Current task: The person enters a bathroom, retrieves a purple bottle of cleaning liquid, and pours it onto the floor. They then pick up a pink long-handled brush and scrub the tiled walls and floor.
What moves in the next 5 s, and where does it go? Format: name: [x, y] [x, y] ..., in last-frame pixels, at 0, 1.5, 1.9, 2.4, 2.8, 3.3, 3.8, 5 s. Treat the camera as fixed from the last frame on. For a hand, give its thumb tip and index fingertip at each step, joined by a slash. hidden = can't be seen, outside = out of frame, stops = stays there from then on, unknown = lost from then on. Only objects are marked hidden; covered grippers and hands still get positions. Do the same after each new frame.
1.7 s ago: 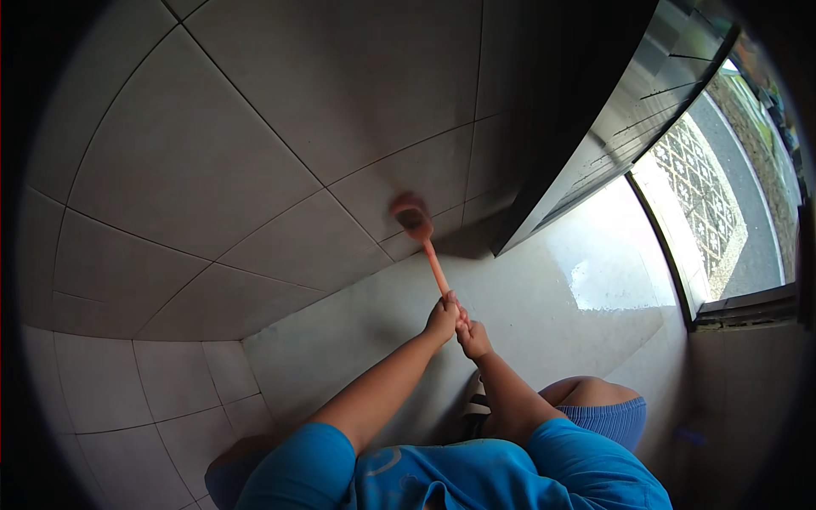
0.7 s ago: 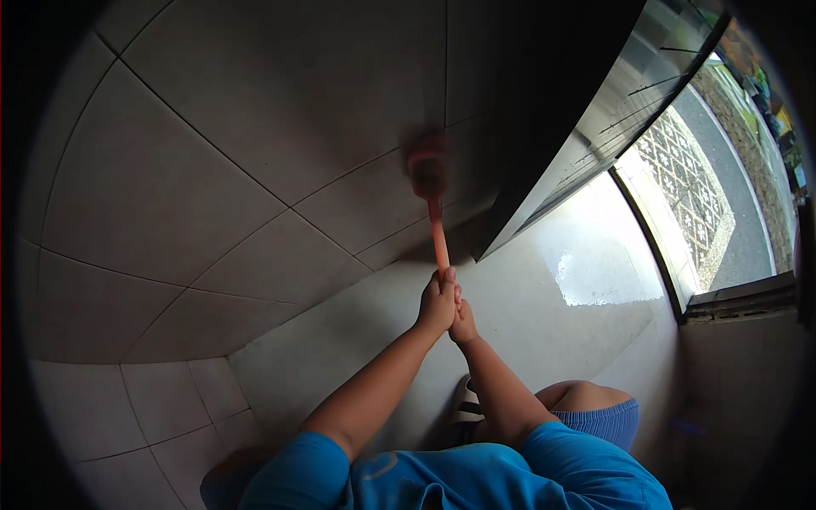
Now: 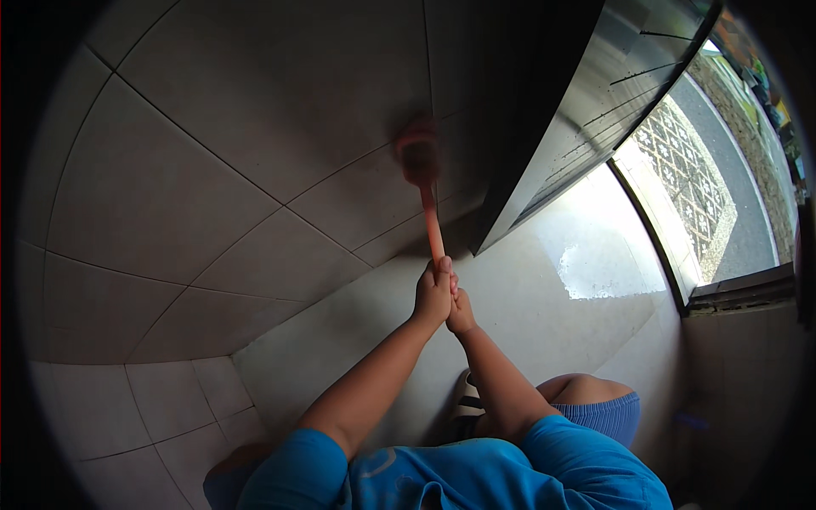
pink long-handled scrub brush: [431, 214] [381, 159] [408, 232] [424, 192] [391, 87] [403, 206] [372, 234] [208, 154]
left hand: [443, 259]/[449, 277] [400, 228]/[409, 252] [426, 276]/[431, 295] [447, 294]/[452, 295] [439, 239]/[447, 244] [442, 299]/[441, 300] [411, 314]/[409, 310] [271, 296]/[286, 296]
right hand: [442, 291]/[440, 309] [407, 265]/[403, 286] [429, 309]/[416, 321] [432, 297]/[425, 299] [423, 240]/[415, 255] [425, 301]/[412, 300] [394, 323]/[390, 331] [273, 304]/[276, 311]

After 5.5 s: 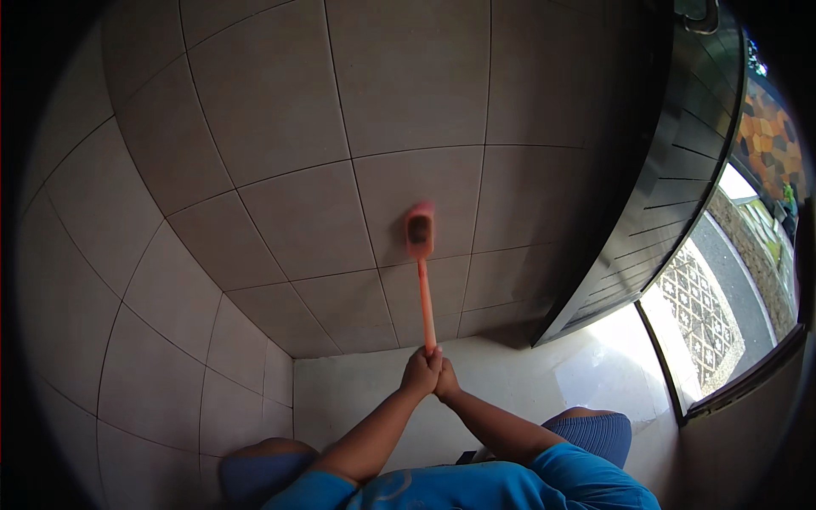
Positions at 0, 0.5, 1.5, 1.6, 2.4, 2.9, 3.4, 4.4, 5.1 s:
pink long-handled scrub brush: [425, 283] [410, 325] [384, 282] [369, 240] [351, 212] [366, 327] [337, 315] [332, 331] [332, 340]
left hand: [439, 348]/[436, 354] [429, 373]/[426, 376] [404, 347]/[403, 353] [394, 320]/[392, 325] [372, 300]/[371, 307] [386, 379]/[388, 387] [367, 370]/[372, 378] [356, 376]/[362, 387] [357, 381]/[365, 393]
right hand: [425, 355]/[419, 356] [415, 385]/[409, 390] [395, 352]/[390, 358] [383, 328]/[378, 336] [360, 307]/[356, 315] [372, 390]/[371, 388] [359, 377]/[358, 384] [354, 384]/[353, 388] [356, 394]/[353, 398]

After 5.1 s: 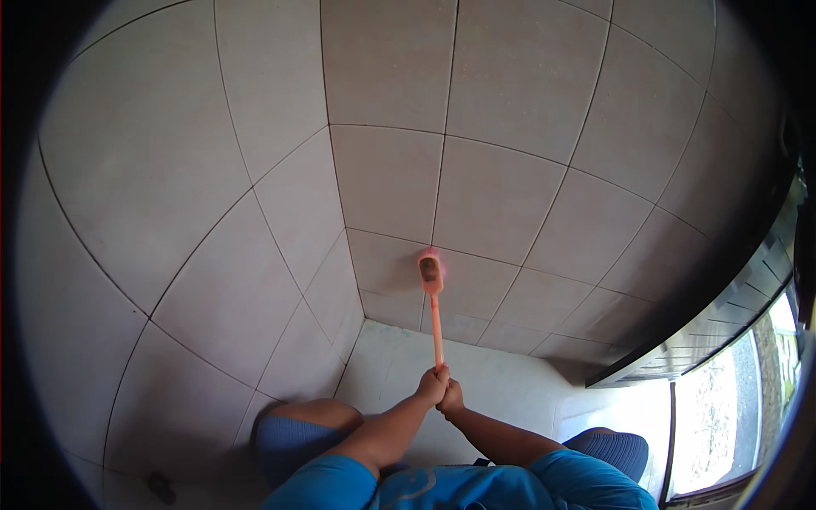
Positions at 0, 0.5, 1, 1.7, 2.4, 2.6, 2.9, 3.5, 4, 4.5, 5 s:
pink long-handled scrub brush: [436, 315] [415, 216] [395, 256] [406, 314] [435, 290] [396, 282] [499, 326] [432, 311] [397, 305] [472, 343] [437, 340]
left hand: [446, 362]/[446, 376] [434, 286]/[435, 301] [431, 303]/[435, 322] [433, 345]/[441, 359] [433, 304]/[448, 314] [395, 292]/[412, 301] [495, 341]/[504, 353] [443, 323]/[455, 334] [401, 314]/[413, 321] [469, 354]/[478, 365] [439, 350]/[448, 361]
right hand: [438, 374]/[431, 377] [426, 301]/[415, 301] [426, 320]/[420, 323] [432, 363]/[433, 368] [467, 361]/[463, 357] [433, 344]/[432, 337] [507, 401]/[510, 390] [463, 372]/[466, 363] [424, 354]/[430, 347] [480, 396]/[485, 389] [456, 389]/[462, 383]

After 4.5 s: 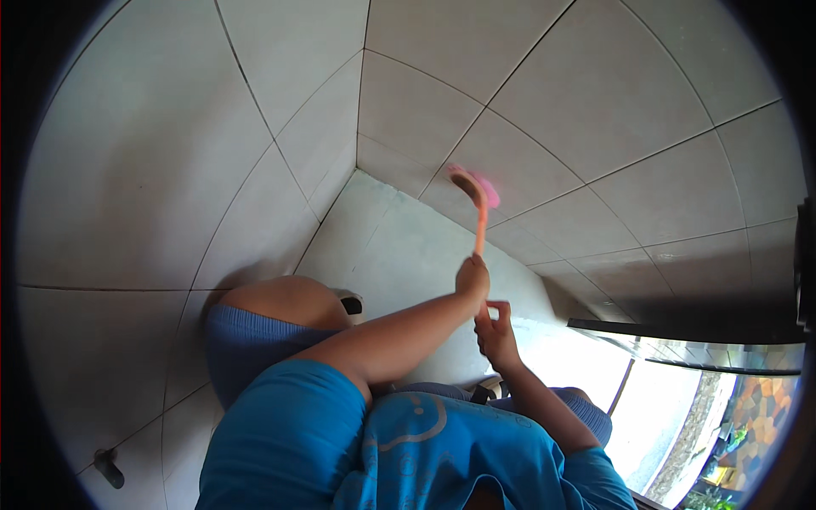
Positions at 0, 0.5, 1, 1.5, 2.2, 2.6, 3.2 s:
pink long-handled scrub brush: [481, 240] [439, 222] [397, 196] [443, 246] [434, 249] [408, 232] [428, 237]
left hand: [470, 249]/[476, 265] [438, 234]/[443, 248] [393, 211]/[406, 224] [437, 265]/[433, 268] [426, 269]/[423, 271] [409, 253]/[405, 255] [427, 256]/[430, 260]
right hand: [476, 312]/[483, 304] [449, 292]/[456, 286] [413, 257]/[424, 249] [438, 306]/[439, 304] [423, 302]/[424, 304] [413, 285]/[413, 288] [430, 288]/[427, 293]

